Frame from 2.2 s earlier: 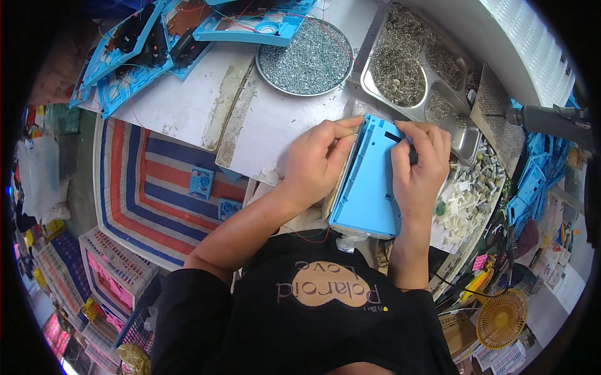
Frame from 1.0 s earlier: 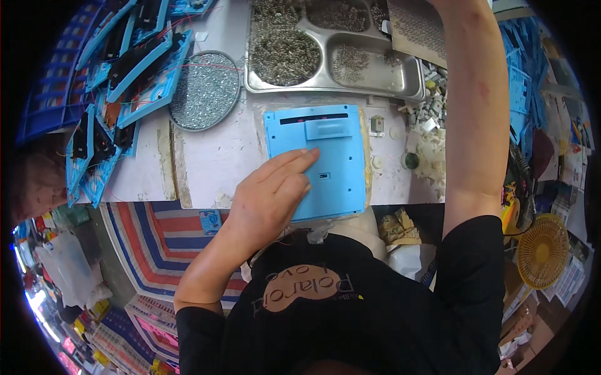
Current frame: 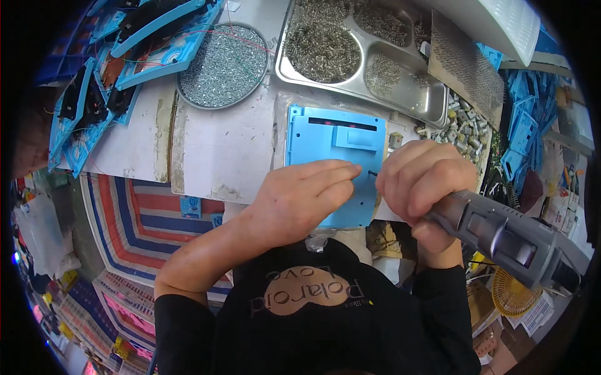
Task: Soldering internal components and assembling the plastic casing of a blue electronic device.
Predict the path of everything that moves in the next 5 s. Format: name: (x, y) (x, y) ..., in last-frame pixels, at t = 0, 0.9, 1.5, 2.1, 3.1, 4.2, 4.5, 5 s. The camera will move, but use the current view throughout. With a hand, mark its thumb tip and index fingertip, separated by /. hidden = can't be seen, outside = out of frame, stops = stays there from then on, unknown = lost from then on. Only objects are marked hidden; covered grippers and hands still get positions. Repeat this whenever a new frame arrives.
closed blue plastic device casing: (333, 167) (334, 165) (334, 165) (331, 164) (332, 165) (331, 168) (322, 170) (317, 170)
gray electric screwdriver: (484, 223) (495, 235) (510, 231) (507, 147) (501, 202) (426, 90) (446, 117) (458, 148)
left hand: (338, 197)/(345, 186) (355, 201)/(360, 192) (359, 234)/(360, 231) (334, 198)/(339, 191) (340, 184)/(343, 174) (321, 202)/(299, 205) (288, 139)/(279, 137) (301, 149)/(289, 152)
right hand: (409, 231)/(419, 208) (486, 301)/(490, 254) (504, 279)/(496, 244) (525, 152)/(510, 115) (511, 283)/(504, 219) (342, 87)/(333, 61) (445, 133)/(376, 74) (466, 211)/(402, 119)

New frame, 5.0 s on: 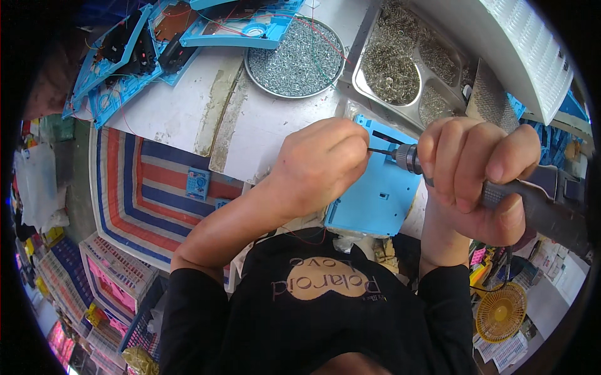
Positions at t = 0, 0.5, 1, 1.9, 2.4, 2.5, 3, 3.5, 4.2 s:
gray electric screwdriver: (502, 187) (489, 144) (479, 119) (483, 256) (474, 268) (466, 261) (427, 284) (428, 272) (442, 292)
left hand: (362, 156)/(357, 157) (358, 196)/(358, 191) (355, 195)/(356, 194) (351, 193)/(358, 187) (347, 196)/(353, 191) (343, 196)/(351, 189) (296, 68)/(296, 65) (322, 104)/(303, 105) (333, 205)/(337, 200)
right hand: (517, 221)/(500, 171) (458, 136)/(453, 109) (422, 99)/(420, 105) (465, 300)/(466, 252) (470, 313)/(469, 270) (465, 306)/(460, 259) (350, 273)/(370, 236) (371, 280)/(382, 229) (411, 327)/(410, 282)

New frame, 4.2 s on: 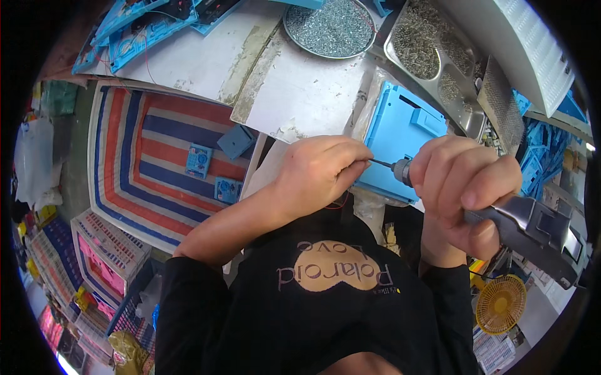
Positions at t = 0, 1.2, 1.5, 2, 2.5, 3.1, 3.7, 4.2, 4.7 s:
closed blue plastic device casing: (398, 142) (395, 142) (380, 142) (383, 137) (204, 153) (186, 183) stops
gray electric screwdriver: (498, 212) (545, 233) (554, 217) (550, 233) (570, 238) (577, 163) hidden hidden hidden
open blue casing with circuit board and wires: hidden hidden hidden hidden hidden hidden hidden (447, 153) (425, 150)
left hand: (360, 163)/(366, 155) (377, 170)/(408, 164) (386, 171)/(411, 163) (395, 166)/(420, 155) (181, 139)/(171, 117) outside unknown
right hand: (480, 246)/(471, 199) (524, 239)/(526, 208) (518, 201)/(514, 174) (492, 218)/(486, 201) (550, 210)/(548, 194) (539, 151)/(549, 125) (448, 185)/(439, 156) (440, 145)/(442, 126) (420, 152)/(429, 139)

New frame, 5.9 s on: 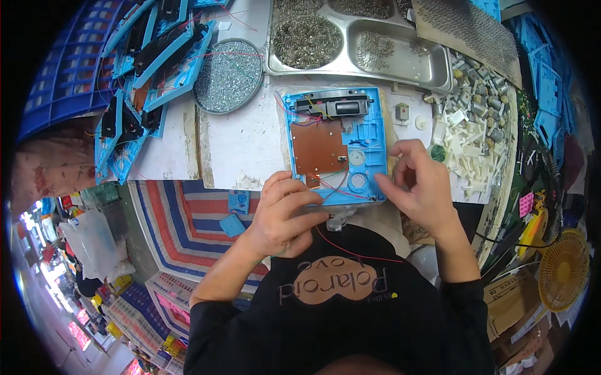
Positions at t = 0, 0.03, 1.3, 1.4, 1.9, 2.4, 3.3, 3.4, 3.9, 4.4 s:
open blue casing with circuit board and wires: (336, 146) (336, 145) (252, 265) (245, 274) (230, 276) (232, 268) (258, 267) (251, 285) (253, 274) (250, 275)
left hand: (303, 227)/(325, 215) (302, 226)/(324, 215) (261, 216)/(257, 167) (258, 221)/(255, 170) (250, 223)/(244, 175) (250, 220)/(239, 175) (269, 230)/(259, 186) (271, 233)/(261, 186) (254, 225)/(255, 175) (246, 225)/(258, 174)
right hand: (383, 181)/(391, 154) (382, 177)/(390, 151) (349, 237)/(365, 249) (346, 241)/(361, 254) (341, 239)/(352, 255) (341, 231)/(354, 245) (344, 194)/(340, 91) (341, 199)/(326, 97) (332, 195)/(320, 113) (325, 200)/(316, 121)

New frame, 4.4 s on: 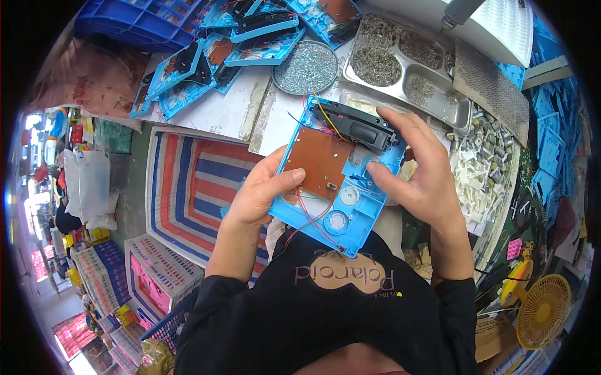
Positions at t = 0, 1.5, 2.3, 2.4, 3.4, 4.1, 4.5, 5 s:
open blue casing with circuit board and wires: (336, 174) (320, 170) (335, 172) (334, 173) hidden hidden hidden (117, 159)
left hand: (303, 172)/(315, 146) (282, 133)/(308, 115) (289, 116)/(330, 108) (290, 112)/(333, 110) (237, 132)/(252, 127) (226, 137)/(237, 132) (197, 146)/(211, 128) (133, 177)/(131, 157)
right hand: (375, 166)/(384, 112) (415, 193)/(369, 166) (399, 171)/(383, 167) (397, 173)/(384, 172) unknown

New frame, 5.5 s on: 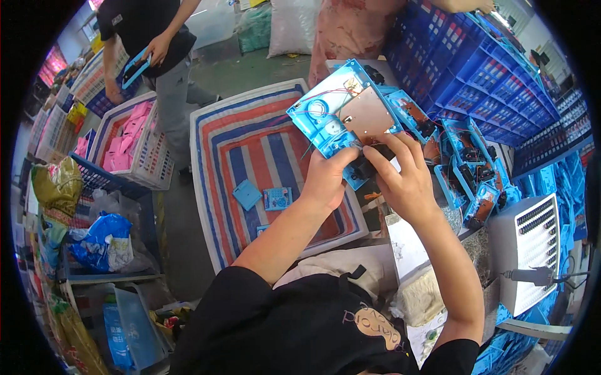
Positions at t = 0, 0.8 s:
open blue casing with circuit board and wires: (346, 122) (247, 103)
left hand: (355, 149)/(354, 135) (261, 115)/(254, 106)
right hand: (384, 168)/(369, 148) (408, 199)/(402, 176)

